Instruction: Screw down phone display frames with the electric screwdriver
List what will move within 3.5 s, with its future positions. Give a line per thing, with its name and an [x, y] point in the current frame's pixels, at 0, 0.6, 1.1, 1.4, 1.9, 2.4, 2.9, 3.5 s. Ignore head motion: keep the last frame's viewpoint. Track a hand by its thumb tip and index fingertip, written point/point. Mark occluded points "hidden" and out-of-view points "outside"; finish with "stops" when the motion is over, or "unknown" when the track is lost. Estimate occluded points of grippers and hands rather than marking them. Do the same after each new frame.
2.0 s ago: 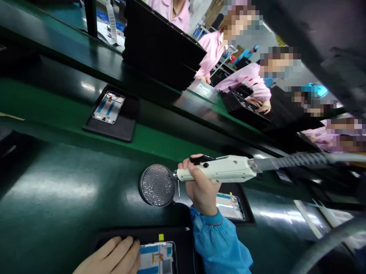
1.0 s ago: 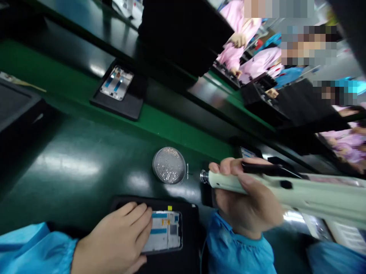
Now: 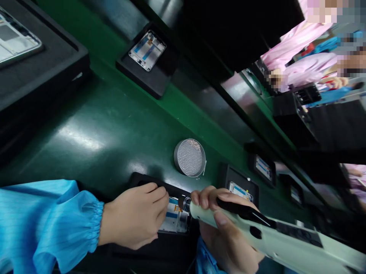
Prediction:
white electric screwdriver: [269, 237] [264, 241] [276, 247] outside hidden hidden hidden hidden
phone display frame with blue strips: [169, 215] [169, 215] [169, 215] [179, 230] [181, 250] [181, 248] [177, 248] [170, 239]
left hand: [160, 232]/[165, 204] [163, 229]/[163, 206] [163, 229]/[164, 202] [169, 244]/[185, 233] [177, 266]/[189, 257] [180, 271]/[192, 261] [175, 267]/[194, 262] [166, 263]/[196, 257]
right hand: [218, 209]/[225, 197] [214, 209]/[217, 205] [211, 211]/[219, 205] outside outside outside outside outside

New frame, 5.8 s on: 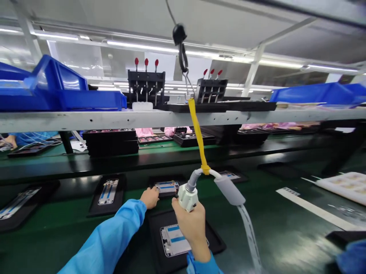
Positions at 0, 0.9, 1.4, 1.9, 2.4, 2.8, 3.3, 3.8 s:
white electric screwdriver: [188, 197] [151, 213] [117, 210] [116, 210] [90, 254] outside outside outside
phone display frame with blue strips: [167, 187] [134, 265] outside stops
black foam tray: [168, 188] [131, 266] outside stops
right hand: [175, 197]/[176, 199] [133, 214]/[140, 205] [105, 214]/[111, 209] [104, 215]/[110, 211] [89, 257]/[90, 244] outside/[70, 270] outside outside

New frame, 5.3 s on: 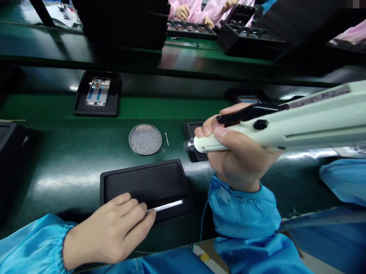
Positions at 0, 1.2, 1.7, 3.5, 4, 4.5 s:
white electric screwdriver: [274, 127] [298, 123] [305, 121] outside [280, 109] [209, 112]
phone display frame with blue strips: [156, 209] [156, 211] [154, 208] [136, 95] stops
phone display frame with blue strips: hidden hidden hidden [218, 141] [184, 199] [155, 205]
black foam tray: [200, 139] [200, 139] [200, 139] [218, 140] [179, 194] [152, 195]
left hand: [142, 223]/[155, 213] [145, 220]/[168, 210] [143, 215]/[166, 203] [201, 164]/[199, 155] [142, 225]/[143, 222] [143, 219]/[144, 212]
right hand: [216, 129]/[226, 116] [216, 127]/[227, 115] [217, 124]/[229, 112] [301, 96]/[309, 96] unknown

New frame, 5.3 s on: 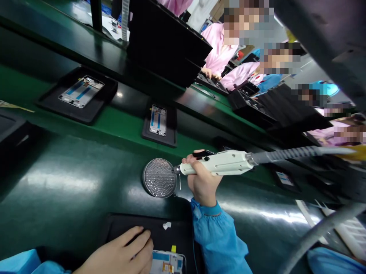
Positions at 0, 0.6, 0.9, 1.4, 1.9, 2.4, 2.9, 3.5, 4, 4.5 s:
white electric screwdriver: [216, 164] [257, 185] [263, 265] outside outside outside outside [302, 207] [271, 190] [273, 192]
phone display frame with blue strips: [160, 264] [160, 264] [160, 264] [160, 264] [160, 264] [160, 264] [160, 264] [165, 267] outside outside
left hand: [147, 266]/[153, 253] [149, 273]/[151, 247] outside/[152, 242] outside/[153, 245] outside/[151, 247] outside/[151, 250] outside/[150, 251] outside/[160, 255] outside outside
right hand: [190, 157]/[197, 154] [211, 169]/[218, 163] [211, 240]/[215, 225] [185, 248]/[188, 236] [183, 251]/[184, 236] [182, 259]/[183, 246] [177, 257]/[182, 256] [249, 180]/[261, 180] [238, 193]/[235, 189] [243, 195]/[238, 191]

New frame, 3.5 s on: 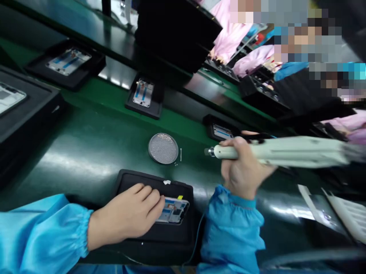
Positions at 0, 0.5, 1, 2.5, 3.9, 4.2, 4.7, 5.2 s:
white electric screwdriver: [277, 151] [259, 151] [261, 152] [264, 153] [261, 154] [259, 154] [258, 152] [256, 151]
phone display frame with blue strips: [166, 209] [172, 232] [172, 233] [166, 229] [147, 222] [156, 206] [160, 96] [168, 101]
black foam tray: [153, 209] [153, 209] [153, 209] [153, 209] [150, 217] [150, 197] [159, 102] [166, 105]
phone display frame with blue strips: [223, 132] [223, 132] [223, 132] [223, 132] [223, 132] [223, 132] [223, 132] [223, 121]
black foam tray: [222, 130] [222, 130] [222, 130] [222, 130] [222, 130] [222, 130] [222, 130] [223, 122]
left hand: [153, 214]/[162, 198] [164, 243]/[173, 236] [167, 249]/[175, 239] [169, 246]/[186, 237] [134, 206]/[142, 208] [126, 198]/[140, 199] [164, 91]/[159, 88] [191, 120]/[191, 113]
right hand: [238, 137]/[248, 138] [231, 155]/[229, 153] [235, 156]/[232, 155] [238, 158]/[234, 157] [245, 155]/[237, 152] [246, 154]/[237, 152] stops

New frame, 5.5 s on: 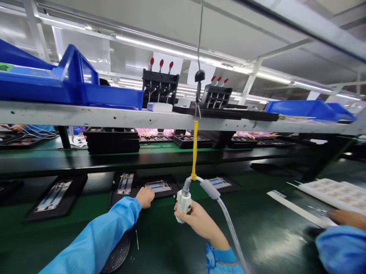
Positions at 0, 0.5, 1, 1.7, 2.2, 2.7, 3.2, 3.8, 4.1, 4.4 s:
white electric screwdriver: [184, 205] [199, 201] [183, 202] [125, 208] [121, 212] [120, 217] outside outside outside outside
phone display frame with blue strips: [158, 186] [137, 220] outside outside stops
black foam tray: [159, 187] [140, 223] outside outside stops
left hand: [155, 202]/[155, 194] [116, 253]/[118, 251] outside outside outside outside outside outside outside outside
right hand: [175, 212]/[176, 209] [188, 204]/[190, 198] [170, 208]/[173, 203] [111, 214]/[116, 206] [110, 217]/[113, 211] [113, 221]/[115, 211] outside/[85, 267] outside outside outside

